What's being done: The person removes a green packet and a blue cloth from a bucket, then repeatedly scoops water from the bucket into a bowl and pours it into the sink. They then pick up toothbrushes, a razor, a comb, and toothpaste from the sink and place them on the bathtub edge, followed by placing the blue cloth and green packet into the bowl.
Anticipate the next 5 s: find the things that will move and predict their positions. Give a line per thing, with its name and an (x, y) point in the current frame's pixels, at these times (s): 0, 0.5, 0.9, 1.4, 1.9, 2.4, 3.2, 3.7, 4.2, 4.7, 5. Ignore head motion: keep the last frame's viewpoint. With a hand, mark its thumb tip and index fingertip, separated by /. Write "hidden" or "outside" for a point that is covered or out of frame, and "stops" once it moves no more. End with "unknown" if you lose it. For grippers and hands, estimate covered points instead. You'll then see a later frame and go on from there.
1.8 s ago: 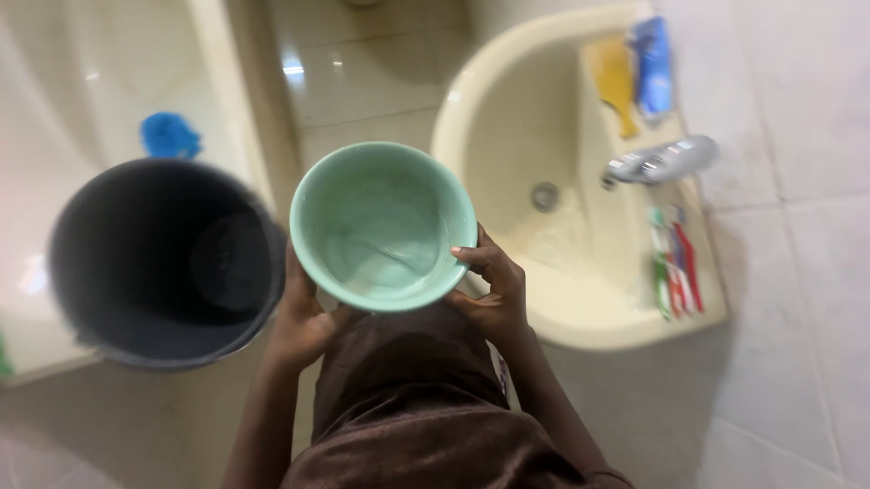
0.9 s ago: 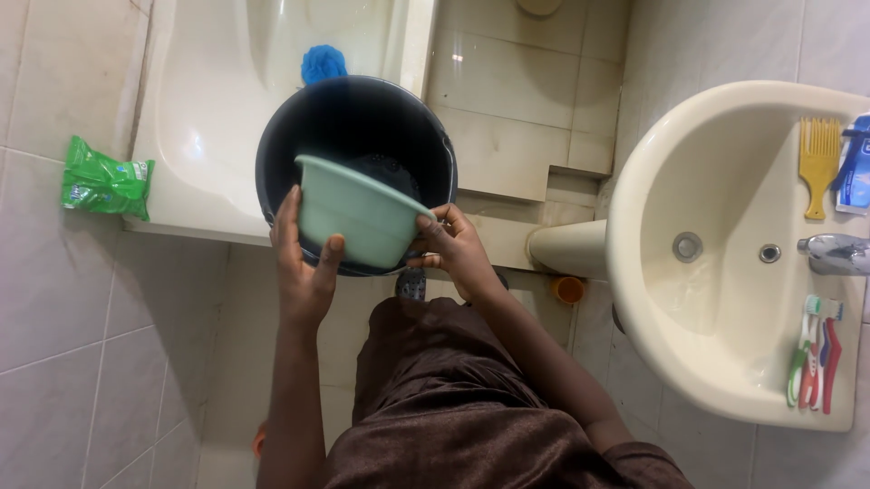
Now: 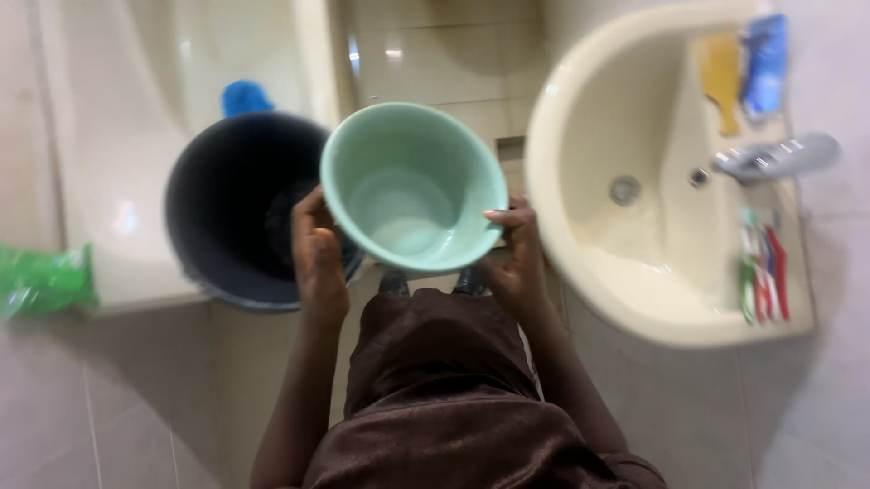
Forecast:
mint green plastic bowl: (413, 189) (633, 185) (613, 207) (627, 177) (494, 184) (305, 242) (222, 226) (349, 208) (600, 196) (602, 215) (606, 201)
left hand: (320, 237)/(332, 184) (619, 203)/(607, 147) (601, 177)/(572, 166) (581, 165)/(555, 155) (418, 227)/(427, 184) (205, 303)/(242, 235) (62, 311)/(140, 235) (221, 248)/(268, 208) (568, 181)/(558, 147) (595, 179)/(564, 168) (579, 159)/(556, 166)
right hand: (467, 252)/(490, 217) (664, 234)/(648, 225) (647, 231)/(630, 236) (623, 234)/(641, 226) (540, 250)/(552, 229) (376, 266)/(372, 245) (304, 209)/(298, 227) (418, 252)/(426, 194) (612, 249)/(615, 244) (637, 238)/(616, 250) (609, 248)/(623, 242)

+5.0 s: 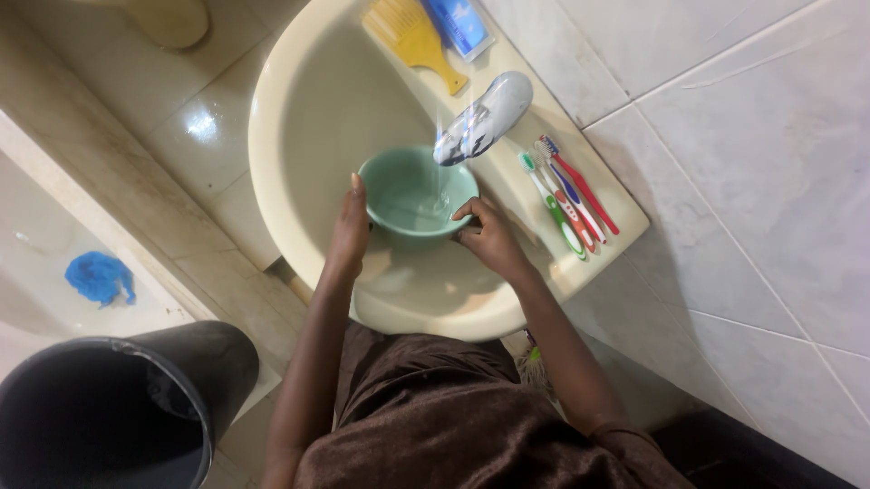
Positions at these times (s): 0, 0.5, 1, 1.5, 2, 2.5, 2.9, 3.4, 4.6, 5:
mint green plastic bowl: (417, 193) (350, 229) (151, 434) outside outside (85, 469) (323, 284) (434, 213) (185, 390) outside
left hand: (353, 182)/(362, 184) (278, 271)/(292, 246) outside/(141, 476) outside outside outside (251, 366)/(246, 301) (380, 218)/(382, 207) outside/(139, 420) outside
right hand: (449, 233)/(457, 218) (405, 284)/(412, 253) (251, 434)/(217, 415) outside/(135, 470) (114, 444)/(145, 448) (199, 440)/(193, 404) (412, 297)/(412, 267) (489, 214)/(473, 228) (282, 385)/(261, 364) (194, 452)/(173, 436)

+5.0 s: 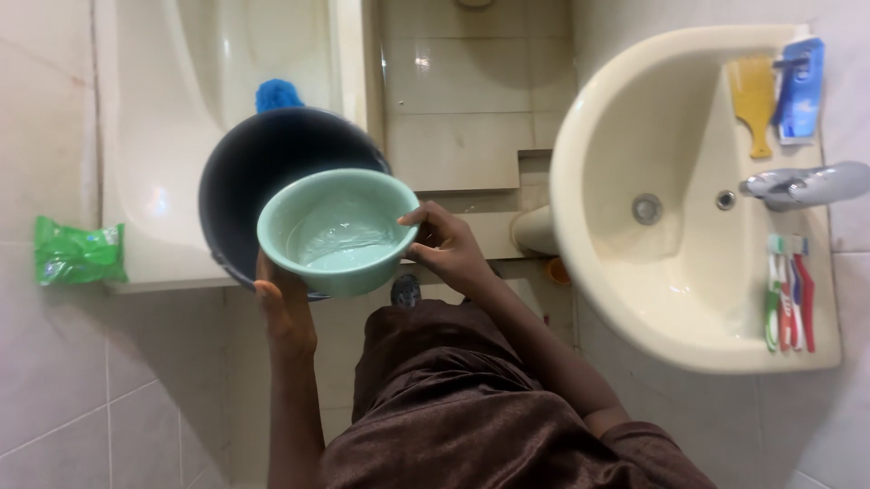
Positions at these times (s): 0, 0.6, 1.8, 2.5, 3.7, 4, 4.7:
mint green plastic bowl: (339, 231) (293, 246) (640, 200) (622, 202) (410, 217) (327, 251) (299, 236)
left hand: (258, 286)/(279, 222) (200, 305)/(225, 247) (618, 214)/(609, 157) (641, 204)/(624, 160) (355, 255)/(318, 208) (254, 292)/(247, 244) (196, 295)/(216, 231)
right hand: (405, 249)/(404, 225) (361, 223)/(364, 235) (642, 250)/(640, 253) (639, 238)/(628, 246) (459, 274)/(463, 239) (389, 260)/(392, 230) (383, 225)/(371, 253)

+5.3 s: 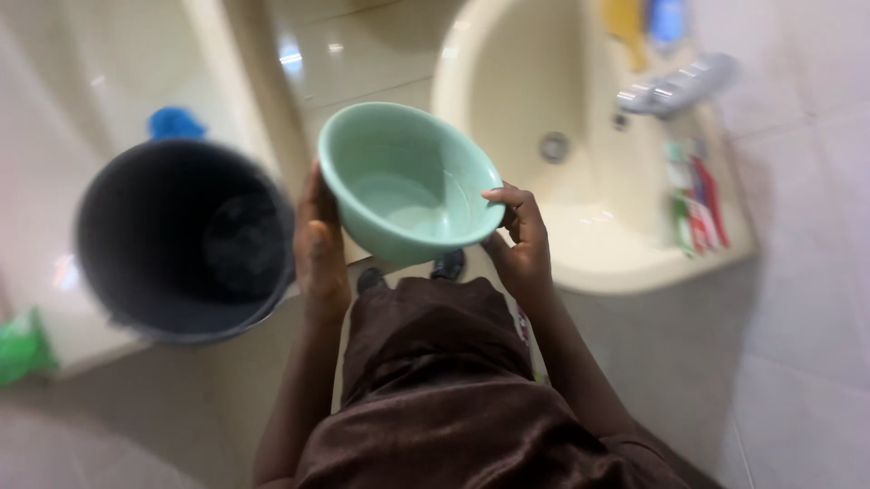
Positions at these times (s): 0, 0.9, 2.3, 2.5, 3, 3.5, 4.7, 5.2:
mint green plastic bowl: (409, 182) (540, 147) (219, 299) (205, 306) (198, 273) (426, 177) (545, 155) (445, 177)
left hand: (316, 228)/(320, 158) (515, 155)/(493, 134) (125, 385)/(156, 324) (107, 399)/(137, 340) (66, 396)/(106, 326) (311, 242)/(337, 193) (485, 172)/(485, 143) (368, 203)/(370, 180)
right hand: (483, 229)/(490, 197) (561, 181)/(566, 180) (275, 267)/(284, 256) (260, 260)/(273, 255) (285, 238)/(285, 257) (472, 248)/(482, 225) (552, 212)/(570, 197) (485, 239)/(496, 216)

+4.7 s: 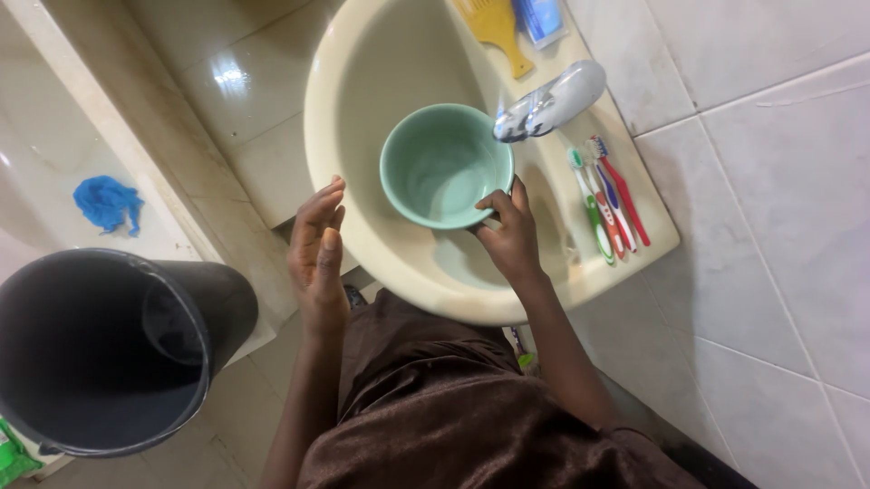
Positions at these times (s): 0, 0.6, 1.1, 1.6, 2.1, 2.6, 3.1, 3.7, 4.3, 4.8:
mint green plastic bowl: (446, 167) (317, 232) (164, 380) (126, 414) (142, 346) (420, 182) (471, 153) (421, 195) (212, 345) (132, 406)
left hand: (335, 231)/(340, 194) (237, 283)/(246, 251) (59, 478)/(105, 404) outside/(62, 452) (47, 458)/(60, 383) (350, 244)/(332, 206) (435, 214)/(421, 181) (324, 244)/(322, 209) (105, 438)/(154, 354) outside/(63, 443)
right hand: (468, 223)/(480, 205) (378, 283)/(379, 261) (235, 366)/(238, 341) (186, 353)/(221, 354) (243, 338)/(254, 312) (472, 216)/(472, 219) (505, 181)/(504, 188) (472, 251)/(473, 229) (306, 334)/(289, 314) (201, 343)/(223, 347)

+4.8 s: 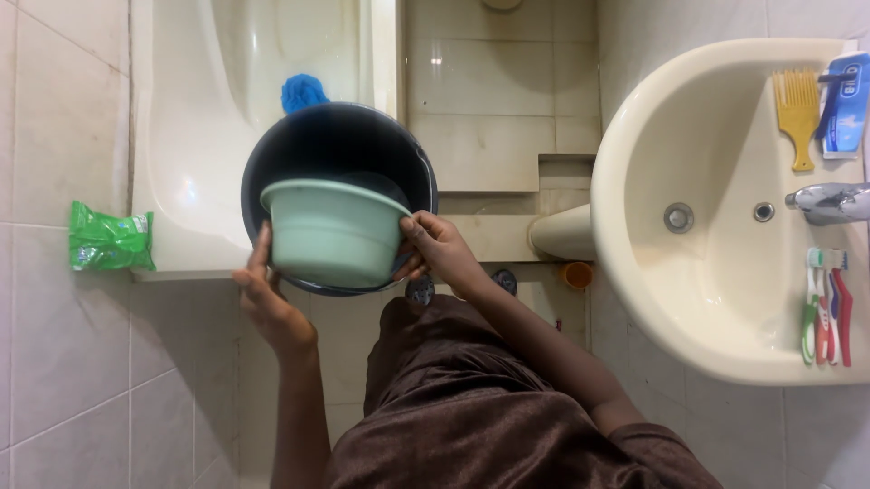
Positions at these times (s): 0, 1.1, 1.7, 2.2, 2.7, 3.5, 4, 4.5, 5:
mint green plastic bowl: (334, 234) (677, 196) (682, 211) (618, 203) (411, 246) (464, 201) (686, 205) (680, 208) (666, 194)
left hand: (235, 281)/(268, 228) (652, 190)/(656, 172) (662, 203)/(657, 190) (549, 179)/(552, 168) (333, 249)/(348, 229) (392, 205)/(403, 176) (643, 206)/(636, 173) (675, 216)/(670, 189) (614, 181)/(605, 159)
right hand: (407, 219)/(400, 235) (719, 258)/(683, 246) (657, 265)/(684, 260) (653, 284)/(664, 255) (475, 244)/(465, 238) (524, 237)/(508, 226) (727, 260)/(694, 250) (685, 246)/(689, 251) (659, 262)/(691, 248)

